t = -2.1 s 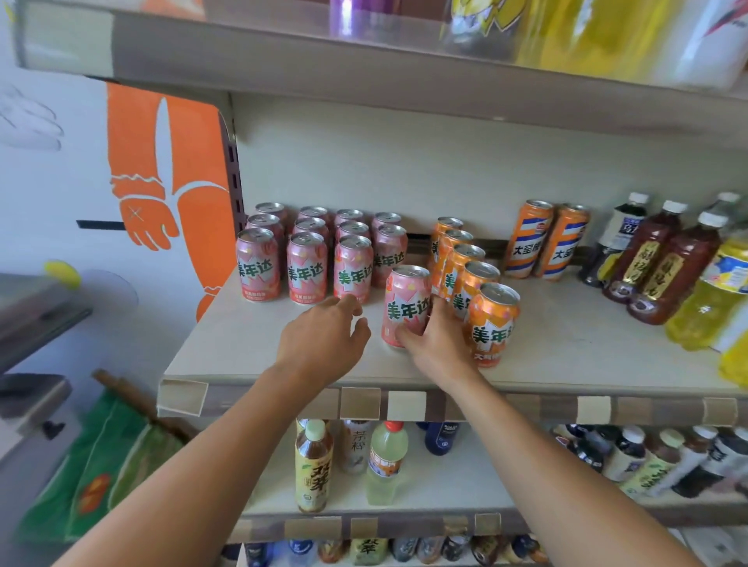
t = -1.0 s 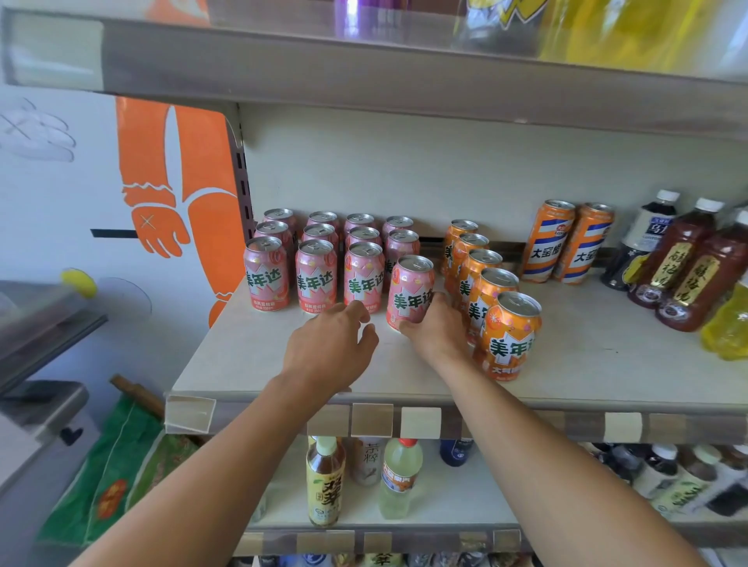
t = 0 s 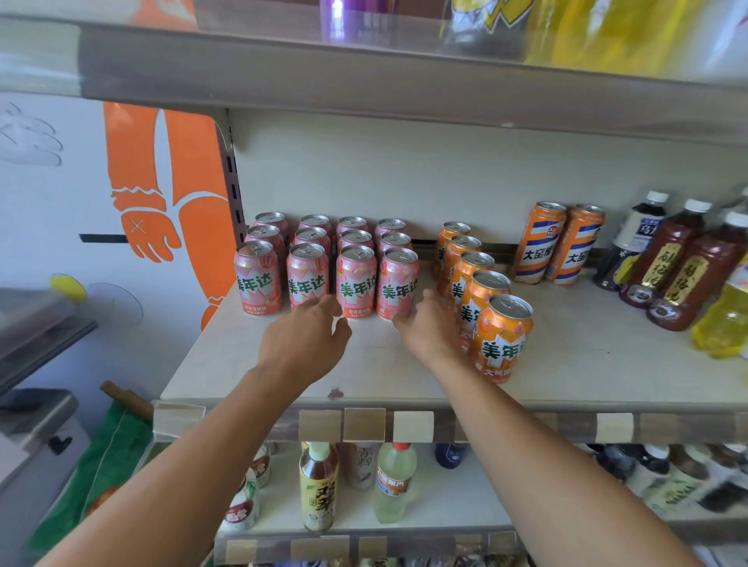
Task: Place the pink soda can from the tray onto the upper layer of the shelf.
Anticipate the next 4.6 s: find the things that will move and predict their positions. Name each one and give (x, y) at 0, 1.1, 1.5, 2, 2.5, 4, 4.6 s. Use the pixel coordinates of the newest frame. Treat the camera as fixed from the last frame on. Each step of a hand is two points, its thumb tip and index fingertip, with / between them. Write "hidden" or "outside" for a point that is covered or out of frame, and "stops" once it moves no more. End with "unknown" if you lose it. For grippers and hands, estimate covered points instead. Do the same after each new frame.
left hand: (343, 314)/(339, 306) (684, 426)/(666, 394) outside outside outside outside (668, 513)/(648, 489)
right hand: (395, 314)/(419, 296) outside outside outside outside outside outside

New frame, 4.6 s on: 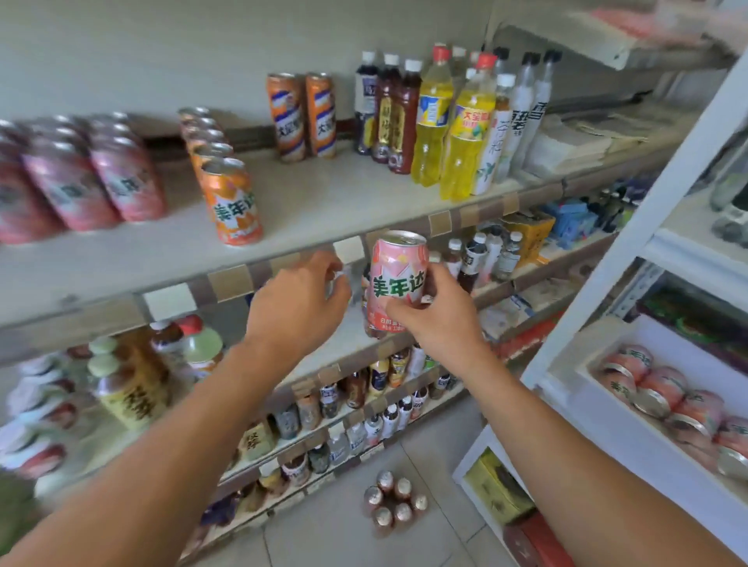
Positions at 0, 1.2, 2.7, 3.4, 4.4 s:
pink soda can: (396, 282) outside outside outside hidden
left hand: (331, 273)/(328, 267) outside outside outside (539, 276)/(532, 269)
right hand: (375, 302)/(394, 272) outside outside (40, 278)/(63, 243) (575, 314)/(579, 298)

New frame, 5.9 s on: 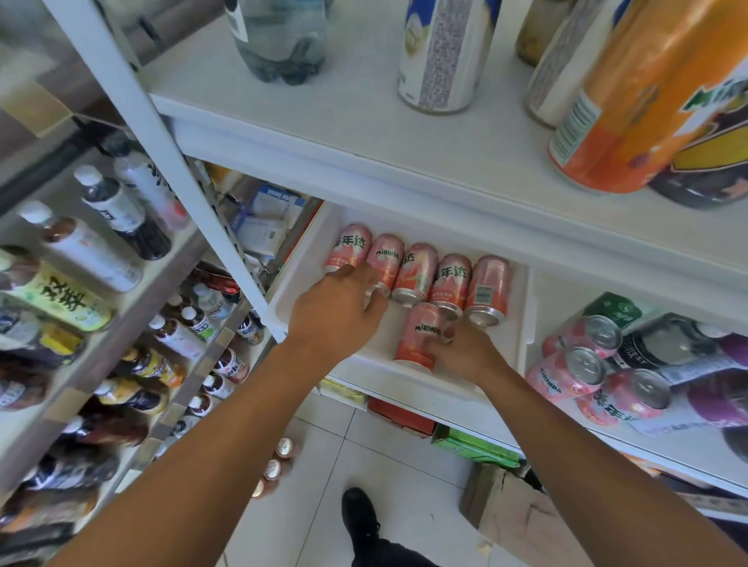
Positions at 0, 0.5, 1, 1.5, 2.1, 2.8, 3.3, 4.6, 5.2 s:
pink soda can: (420, 336) (404, 330) (399, 312) (302, 313) outside hidden hidden hidden hidden
left hand: (378, 288)/(374, 278) (368, 299)/(367, 289) (358, 300)/(358, 294) (217, 316)/(227, 321) outside unknown
right hand: (422, 337)/(442, 346) (388, 332)/(400, 335) (387, 320)/(391, 307) (274, 331)/(291, 285) outside unknown

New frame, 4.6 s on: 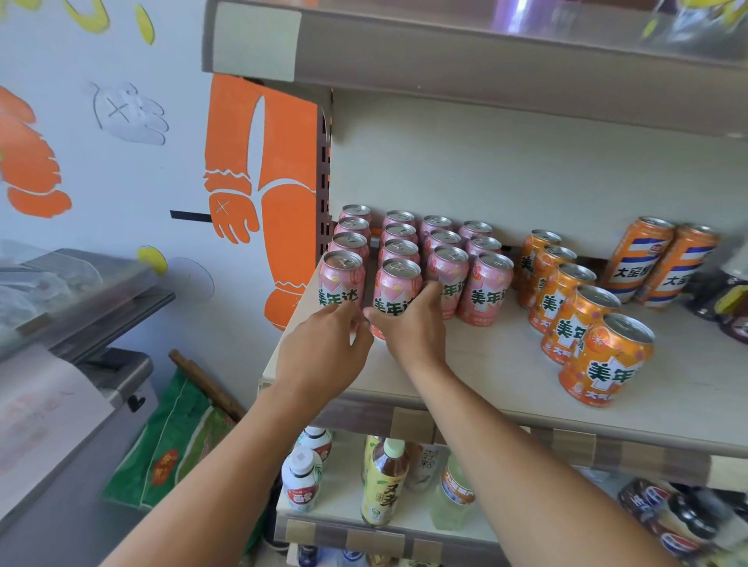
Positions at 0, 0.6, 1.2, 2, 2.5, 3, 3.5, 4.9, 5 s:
left hand: (362, 317)/(359, 323) (426, 351)/(417, 336) (657, 455)/(646, 426) outside outside outside outside outside outside
right hand: (366, 309)/(413, 295) (424, 351)/(462, 304) (724, 476)/outside outside outside outside outside outside outside

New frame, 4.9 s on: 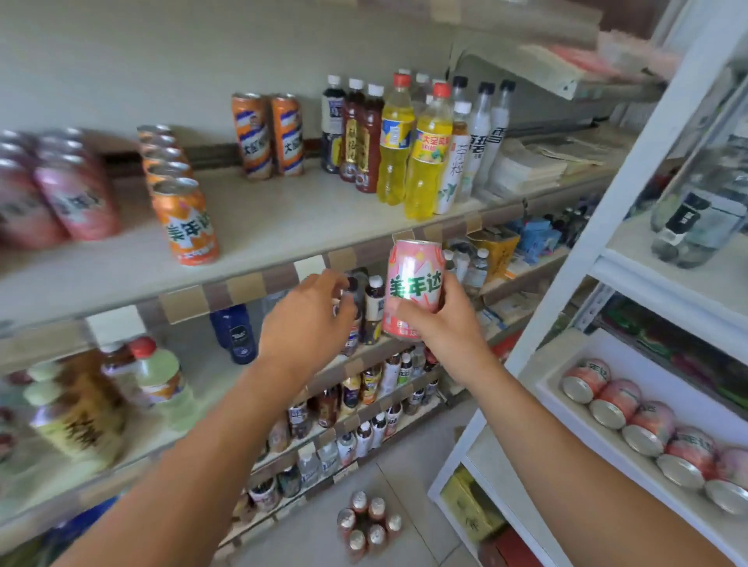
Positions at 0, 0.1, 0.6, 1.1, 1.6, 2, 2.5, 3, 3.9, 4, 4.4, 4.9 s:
pink soda can: (414, 289) (348, 277) (96, 270) outside (8, 229) (5, 227) outside (1, 225) stops
left hand: (336, 292)/(336, 284) (273, 287)/(273, 281) outside outside outside outside outside outside (83, 281)/(84, 261) (148, 279)/(149, 259) (406, 280)/(404, 270) (592, 344)/(589, 335)
right hand: (381, 305)/(403, 275) (323, 297)/(348, 266) (55, 300)/(97, 251) outside outside/(24, 211) outside/(24, 207) outside/(16, 217) outside/(21, 211) (142, 281)/(151, 244) (194, 279)/(203, 244) (436, 304)/(443, 282) (609, 389)/(615, 378)

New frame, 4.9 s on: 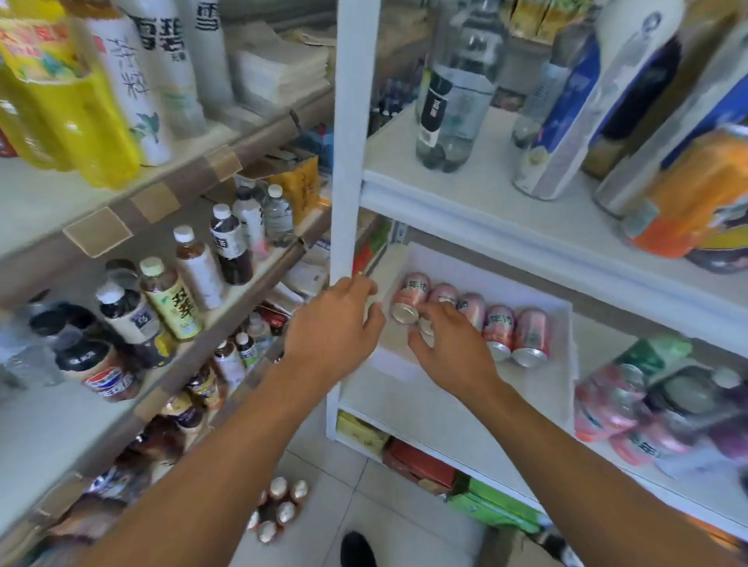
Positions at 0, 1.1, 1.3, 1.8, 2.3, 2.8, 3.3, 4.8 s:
pink soda can: (532, 337) (532, 337) (527, 328) (498, 317) (422, 294) (284, 294) outside hidden
left hand: (375, 298)/(373, 284) (478, 309)/(477, 300) (478, 311)/(476, 303) (459, 304)/(455, 297) (421, 283)/(404, 277) (290, 286)/(263, 258) outside unknown
right hand: (412, 328)/(417, 310) (519, 358)/(526, 310) (518, 355)/(527, 313) (497, 328)/(508, 299) (427, 327)/(431, 277) (272, 322)/(280, 270) outside unknown

